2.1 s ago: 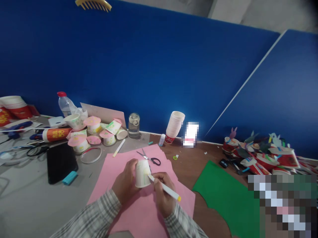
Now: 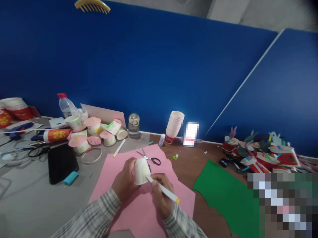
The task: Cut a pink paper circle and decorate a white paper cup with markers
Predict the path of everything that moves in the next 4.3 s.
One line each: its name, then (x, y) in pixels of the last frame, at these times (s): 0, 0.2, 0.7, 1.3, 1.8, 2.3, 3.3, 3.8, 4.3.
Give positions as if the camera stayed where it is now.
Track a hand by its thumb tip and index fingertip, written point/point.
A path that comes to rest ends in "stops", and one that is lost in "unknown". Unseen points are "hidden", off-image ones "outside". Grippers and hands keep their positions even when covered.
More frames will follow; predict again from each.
white marker with yellow end: (163, 189) (169, 181) (168, 181) (166, 184) (161, 189) (168, 181) (163, 185) stops
right hand: (155, 180)/(152, 180) (162, 173)/(158, 175) (161, 173)/(157, 175) (158, 176)/(155, 178) (153, 182)/(150, 182) (161, 173)/(157, 175) (155, 179)/(152, 180) stops

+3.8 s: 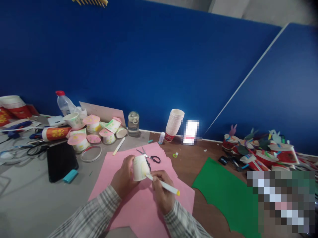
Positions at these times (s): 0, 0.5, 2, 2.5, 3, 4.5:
white marker with yellow end: (163, 184) (164, 184) (161, 185) (161, 184) (164, 183) (166, 178)
right hand: (155, 177)/(152, 178) (155, 177)/(152, 178) (152, 179)/(149, 179) (152, 178)/(150, 178) (155, 177)/(152, 177) (159, 171)/(156, 174)

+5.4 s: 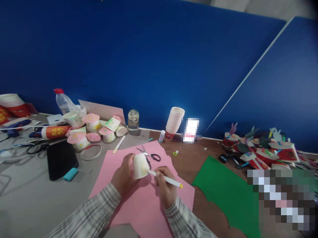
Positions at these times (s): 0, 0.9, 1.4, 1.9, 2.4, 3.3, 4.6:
white marker with yellow end: (166, 178) (163, 180) (169, 175) (166, 178) (167, 176) (172, 174) (170, 174)
right hand: (158, 172)/(154, 175) (154, 174)/(152, 178) (161, 169)/(159, 173) (158, 171)/(156, 176) (160, 170)/(157, 172) (163, 168)/(161, 172) (160, 169)/(160, 174)

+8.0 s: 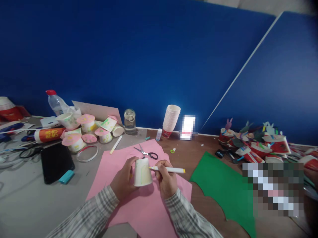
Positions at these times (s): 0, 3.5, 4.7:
white marker with yellow end: (167, 169) (155, 174) (158, 185)
right hand: (159, 163)/(158, 169) (143, 175)/(148, 158) (150, 179)/(149, 172)

